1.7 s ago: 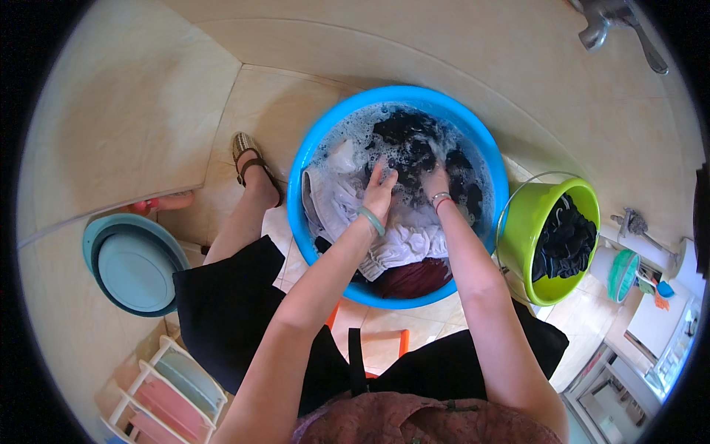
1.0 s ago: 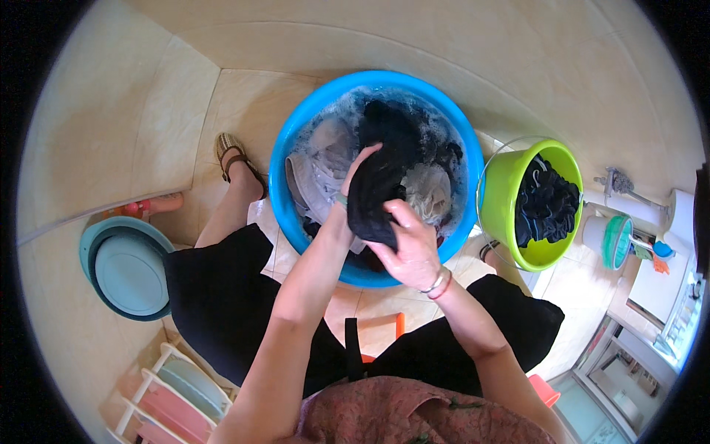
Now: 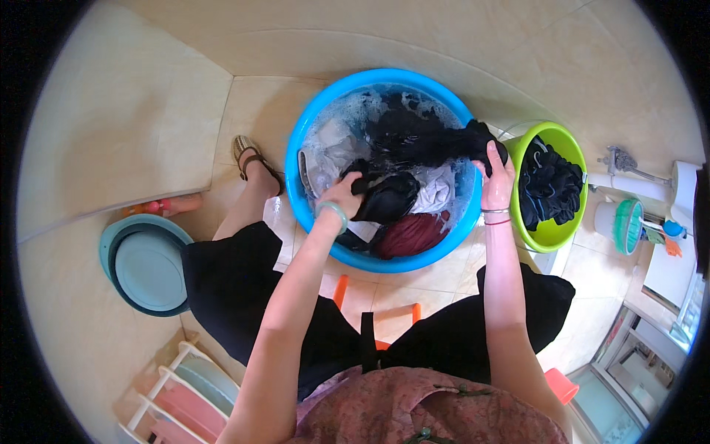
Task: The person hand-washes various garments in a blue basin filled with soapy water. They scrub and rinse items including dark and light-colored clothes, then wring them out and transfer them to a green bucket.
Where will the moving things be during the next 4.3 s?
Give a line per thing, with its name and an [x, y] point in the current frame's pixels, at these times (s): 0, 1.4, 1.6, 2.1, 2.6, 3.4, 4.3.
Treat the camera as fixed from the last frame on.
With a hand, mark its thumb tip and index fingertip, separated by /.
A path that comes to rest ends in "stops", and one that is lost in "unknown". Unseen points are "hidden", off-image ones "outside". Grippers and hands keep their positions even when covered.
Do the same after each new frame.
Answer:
black garment: [449, 144] [382, 148] [383, 166] [390, 167] [384, 162] [384, 153] [383, 163]
small black garment: [384, 195] [345, 189] stops
left hand: [361, 191]/[353, 168] [360, 145]/[355, 143] [367, 132]/[385, 129] [378, 142]/[391, 131] [366, 148]/[384, 149] [367, 137]/[363, 139] [378, 144]/[389, 135]
right hand: [489, 144]/[485, 137] [387, 154]/[393, 141] [387, 206]/[381, 189] [357, 187]/[365, 165] [393, 142]/[398, 139] [389, 147]/[398, 134] [369, 153]/[379, 155]

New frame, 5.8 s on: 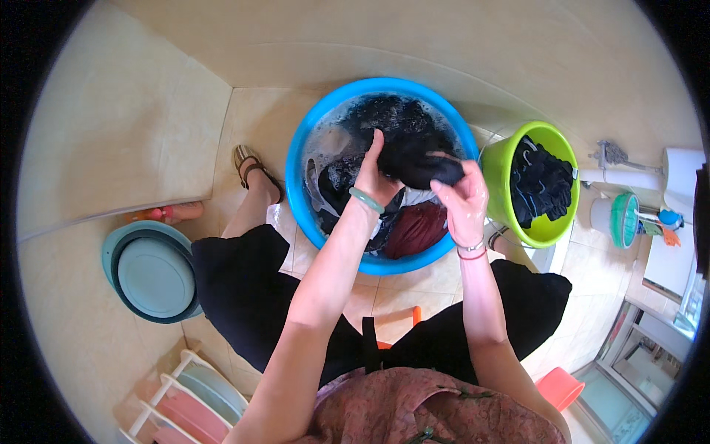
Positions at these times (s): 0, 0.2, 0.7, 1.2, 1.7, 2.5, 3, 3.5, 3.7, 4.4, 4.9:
black garment: [417, 161] [423, 198] [433, 204] [432, 211] [431, 207] [418, 215] [400, 216] [429, 186] [459, 187] [542, 208] [537, 207]
left hand: [377, 132]/[403, 133] [395, 159]/[412, 164] [406, 183]/[432, 186] [391, 179]/[434, 185] [449, 217]/[450, 208] [424, 273]/[431, 270] [408, 251]/[415, 248] [398, 160]/[401, 168] [433, 166]/[431, 173] [529, 220]/[538, 189] [434, 159]/[427, 140]
right hand: [432, 185]/[443, 166] [446, 222]/[458, 196] [476, 176]/[448, 158] [451, 188]/[463, 168] [445, 169]/[431, 165] [389, 176]/[394, 197] [374, 177]/[381, 195] [483, 165]/[452, 156] [489, 177]/[483, 161] [561, 204]/[573, 209] [472, 146]/[480, 130]

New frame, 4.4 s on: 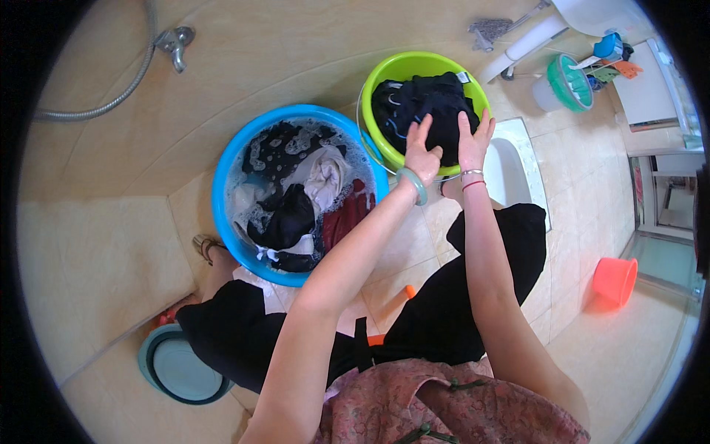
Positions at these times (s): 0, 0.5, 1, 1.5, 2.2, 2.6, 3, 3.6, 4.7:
black garment with white label: [282, 150] [282, 150] [281, 153] [280, 166] [282, 196] [295, 172] [294, 181] [266, 184] [310, 204]
left hand: [437, 150]/[427, 116] [311, 160]/[303, 148] [271, 181]/[266, 177] [256, 168]/[276, 160] [279, 199]/[290, 186] [264, 188]/[262, 189] [282, 191]/[272, 182] [255, 167]/[263, 160] [270, 200]/[289, 198]
right hand: [462, 113]/[485, 108] [325, 129]/[326, 110] [289, 164]/[290, 131] [275, 162]/[274, 159] [271, 183]/[283, 175] [327, 139]/[342, 122] [303, 183]/[303, 168] [267, 204]/[263, 195] [319, 164]/[325, 169]

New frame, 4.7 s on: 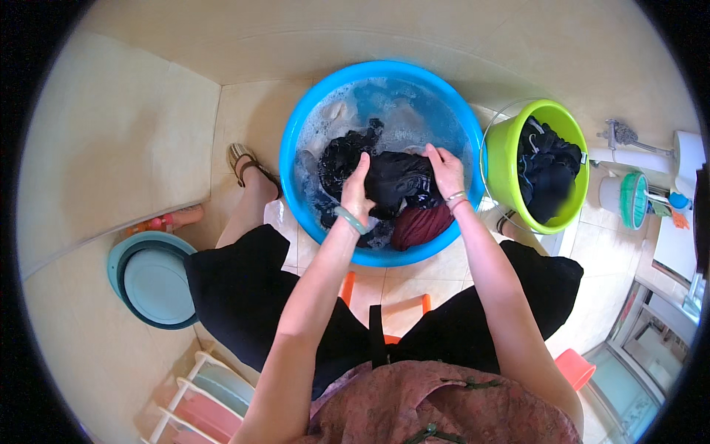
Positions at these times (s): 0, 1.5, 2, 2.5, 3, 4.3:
black garment with white label: [399, 181] [447, 159] [418, 127] [395, 113] [407, 136] [431, 164]
left hand: [364, 155]/[376, 161] [429, 105]/[441, 79] [382, 99]/[395, 92] [383, 142]/[392, 126] [395, 146]/[391, 130] [393, 138]/[422, 138]
right hand: [428, 148]/[426, 155] [487, 159]/[492, 140] [471, 120]/[449, 91] [395, 138]/[395, 118] [409, 152]/[408, 136] [466, 210]/[463, 183]

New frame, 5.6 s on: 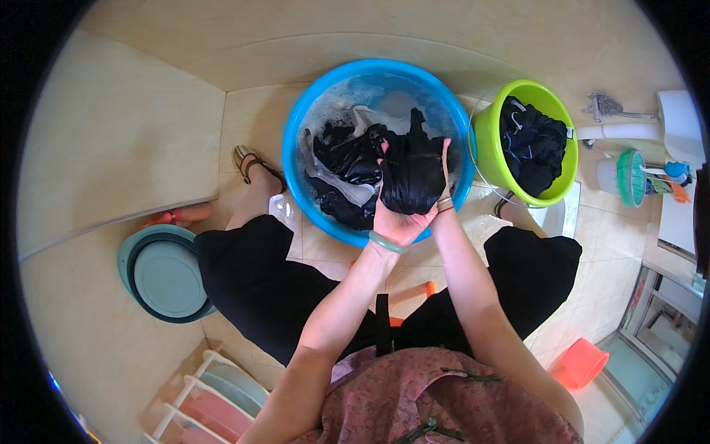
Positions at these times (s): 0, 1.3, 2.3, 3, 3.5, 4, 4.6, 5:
black garment with white label: [413, 169] [406, 173] [429, 172] [416, 168] [411, 167] [421, 152] [408, 173] [401, 177]
left hand: [388, 170]/[412, 157] [417, 166]/[401, 151] [389, 168]/[420, 189] [416, 149]/[398, 138] [424, 155]/[416, 152] [449, 195]/[457, 189] [443, 227]/[442, 223] [429, 224]/[429, 218]
right hand: [451, 138]/[403, 127] [406, 144]/[417, 173] [431, 144]/[447, 132] [435, 142]/[430, 132] [421, 147]/[414, 142] [403, 137]/[396, 140] [372, 149]/[386, 168] [365, 159]/[379, 174]

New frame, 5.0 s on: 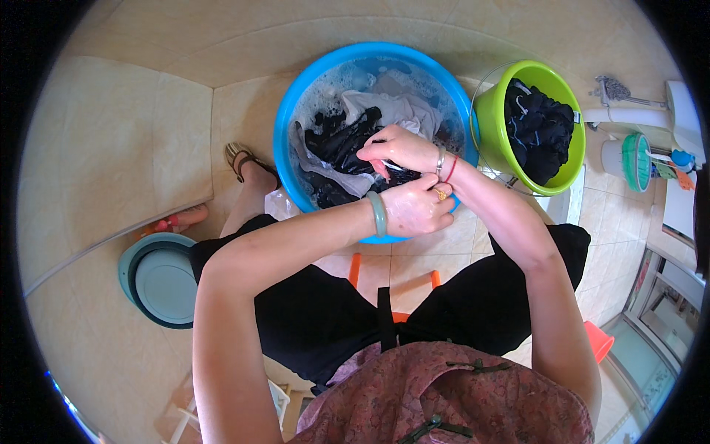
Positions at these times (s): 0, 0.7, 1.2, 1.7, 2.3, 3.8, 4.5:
black garment with white label: [399, 171] [438, 124] [539, 124] [537, 116] stops
small black garment: [341, 138] [341, 138] [341, 138] [341, 138] [366, 141] [393, 115] [375, 122]
left hand: [432, 219]/[432, 214] [408, 121]/[408, 112] [527, 124]/[515, 85] [455, 134]/[450, 109] [342, 126]/[338, 126] [389, 121]/[385, 108] [367, 120]/[380, 116]
right hand: [360, 153]/[375, 168] [463, 131]/[473, 98] [549, 109]/[576, 101] [507, 111]/[515, 93] [377, 167]/[388, 123] [404, 114]/[407, 102] [342, 162]/[349, 137]

